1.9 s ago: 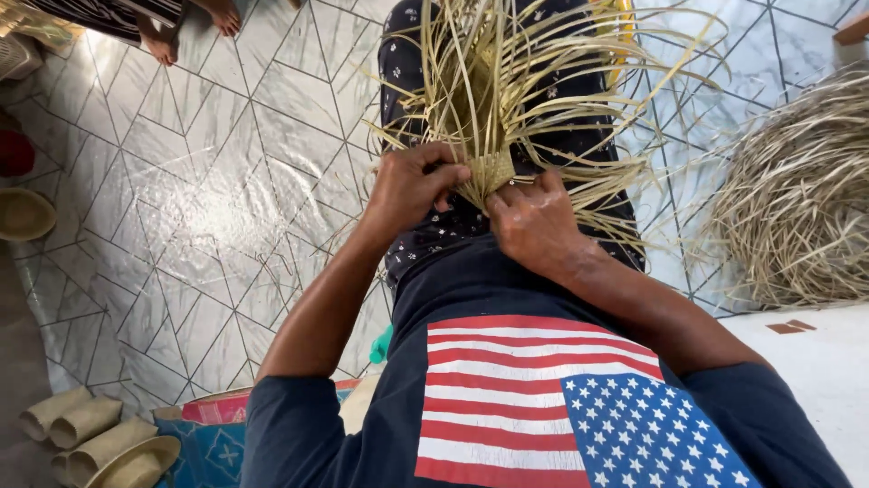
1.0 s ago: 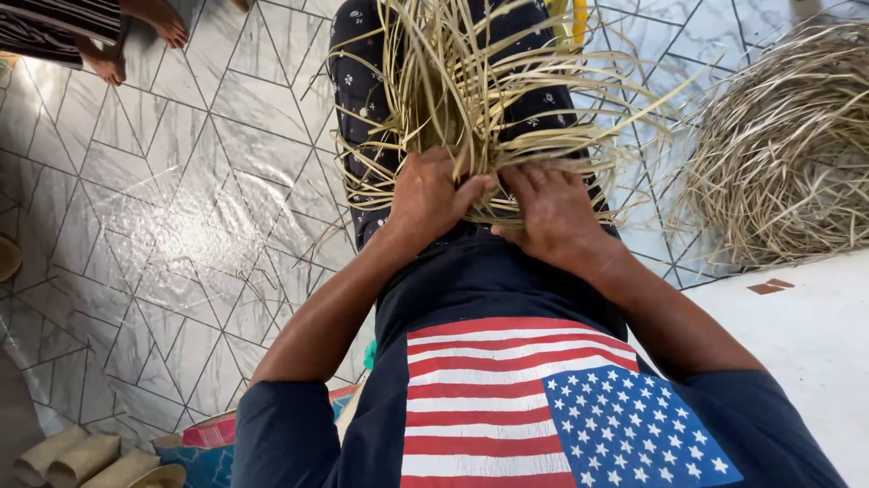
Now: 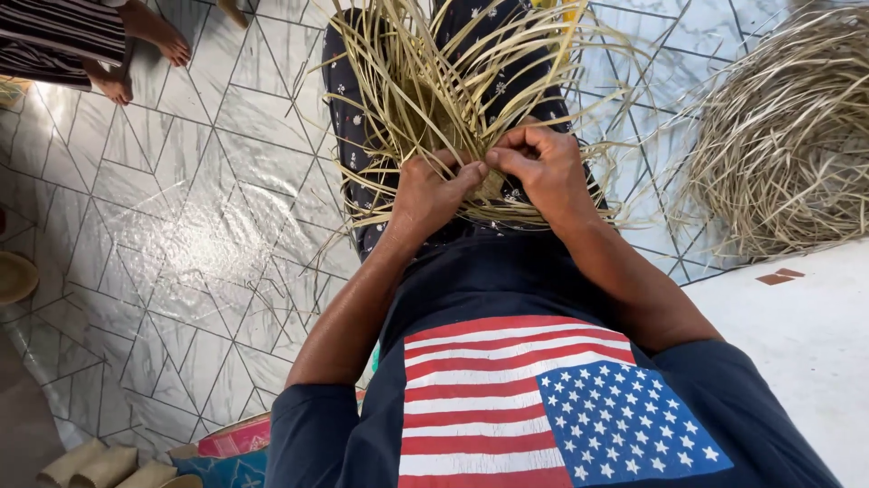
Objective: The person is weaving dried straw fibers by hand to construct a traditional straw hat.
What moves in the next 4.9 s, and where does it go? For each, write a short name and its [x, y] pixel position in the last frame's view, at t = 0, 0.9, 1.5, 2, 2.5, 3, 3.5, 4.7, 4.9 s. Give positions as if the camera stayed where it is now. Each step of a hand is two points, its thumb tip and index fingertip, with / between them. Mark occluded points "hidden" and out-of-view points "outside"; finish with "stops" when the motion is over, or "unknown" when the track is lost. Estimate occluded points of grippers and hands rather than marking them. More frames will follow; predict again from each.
partly woven straw hat: [448, 125] [462, 127] [453, 132] [444, 142] [440, 143] [443, 133] [445, 128] stops
left hand: [486, 162]/[479, 169] [484, 164]/[460, 199] [467, 204]/[449, 182] [436, 198]/[435, 191] [432, 189]/[434, 184] [443, 187]/[444, 178] [449, 183]/[451, 173] [441, 188]/[448, 182] [442, 187]/[449, 181]
right hand: [491, 158]/[497, 157] [378, 299]/[386, 300] [494, 177]/[490, 173] [486, 176]/[486, 177] [472, 194]/[484, 157] [486, 182]/[494, 168] [469, 169]/[476, 171] [452, 186]/[453, 191] [454, 212]/[451, 215]

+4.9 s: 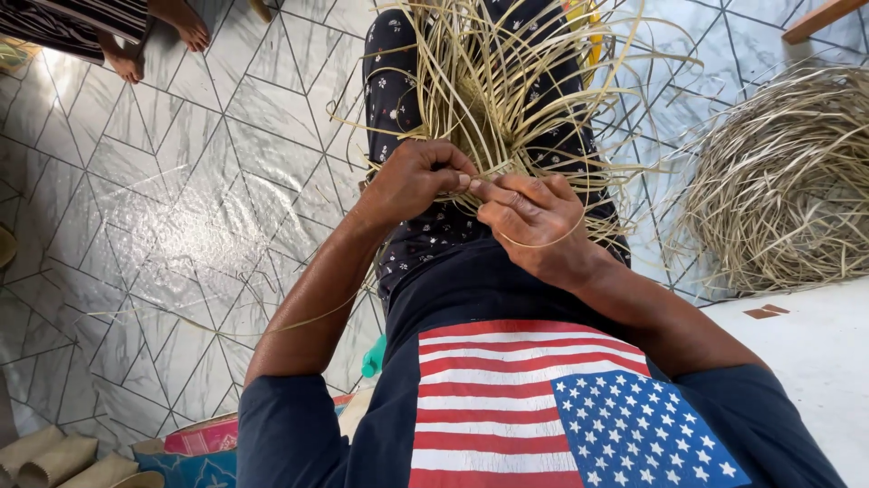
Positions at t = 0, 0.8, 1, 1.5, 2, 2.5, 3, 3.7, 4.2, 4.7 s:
left hand: [468, 183]/[474, 178] [488, 168]/[487, 175] [487, 165]/[488, 173] [497, 168]/[489, 175] [491, 169]/[485, 179] [490, 169]/[474, 173] [493, 176]/[480, 185] [502, 175]/[483, 178] [497, 170]/[486, 174] [494, 165]/[489, 170]
right hand: [483, 205]/[480, 208] [506, 194]/[520, 206] [509, 194]/[516, 215] [504, 201]/[518, 216] [520, 143]/[507, 142] [498, 192]/[519, 197] [532, 201]/[530, 188] [537, 121]/[531, 137] [508, 152]/[513, 153] [532, 196]/[537, 198]

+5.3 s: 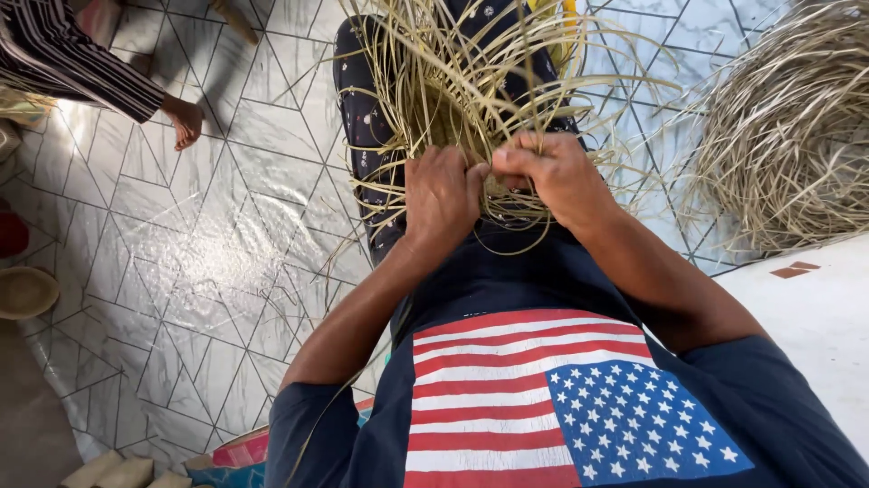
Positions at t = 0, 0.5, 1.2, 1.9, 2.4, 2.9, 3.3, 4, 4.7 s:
left hand: [491, 166]/[470, 173] [481, 171]/[465, 169] [493, 181]/[489, 186] [481, 170]/[482, 173] [479, 182]/[464, 182] [485, 173]/[460, 191] [470, 176]/[468, 179] [482, 173]/[482, 175] [493, 187]/[470, 185]
right hand: [491, 155]/[499, 177] [490, 152]/[496, 159] [492, 212]/[507, 208] [506, 182]/[509, 192] [501, 155]/[508, 148] [475, 153]/[490, 152] [490, 202]/[500, 189] [505, 185]/[530, 190] [485, 135]/[479, 144]

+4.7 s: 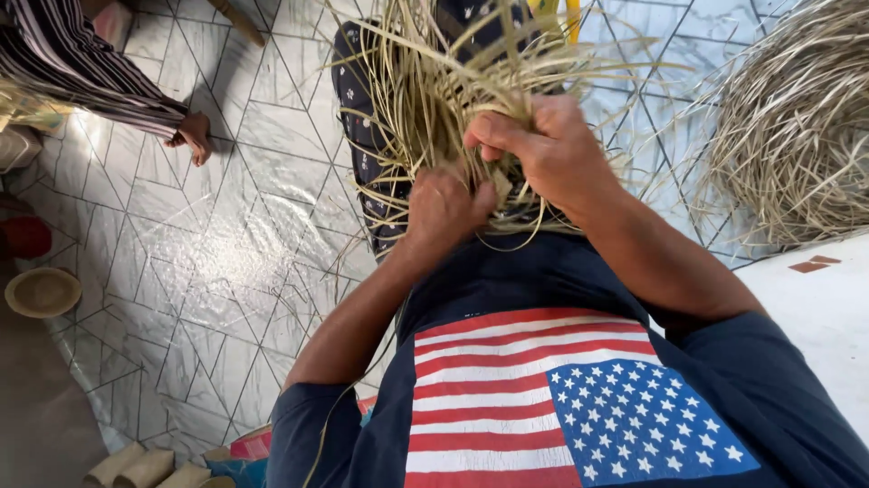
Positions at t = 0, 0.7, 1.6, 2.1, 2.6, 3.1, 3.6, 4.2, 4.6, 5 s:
partly woven straw hat: [455, 133] [462, 127] [458, 126] [463, 124] [463, 130] [465, 137] [448, 140] [450, 164] [450, 141] [453, 141]
left hand: [493, 183]/[470, 181] [480, 156]/[476, 157] [477, 149]/[477, 151] [476, 147]/[476, 148] [479, 160]/[477, 143] [485, 175]/[481, 153] [485, 174]/[489, 166] [281, 28]/[302, 2] [386, 159]/[373, 163] [466, 187]/[458, 184]
right hand: [477, 132]/[472, 142] [484, 148]/[492, 143] [496, 132]/[499, 131] [489, 144]/[495, 145] [486, 145]/[499, 141] [512, 197]/[516, 178] [557, 263]/[556, 251] [493, 232]/[508, 224] [535, 170]/[517, 159] [513, 142]/[504, 146]

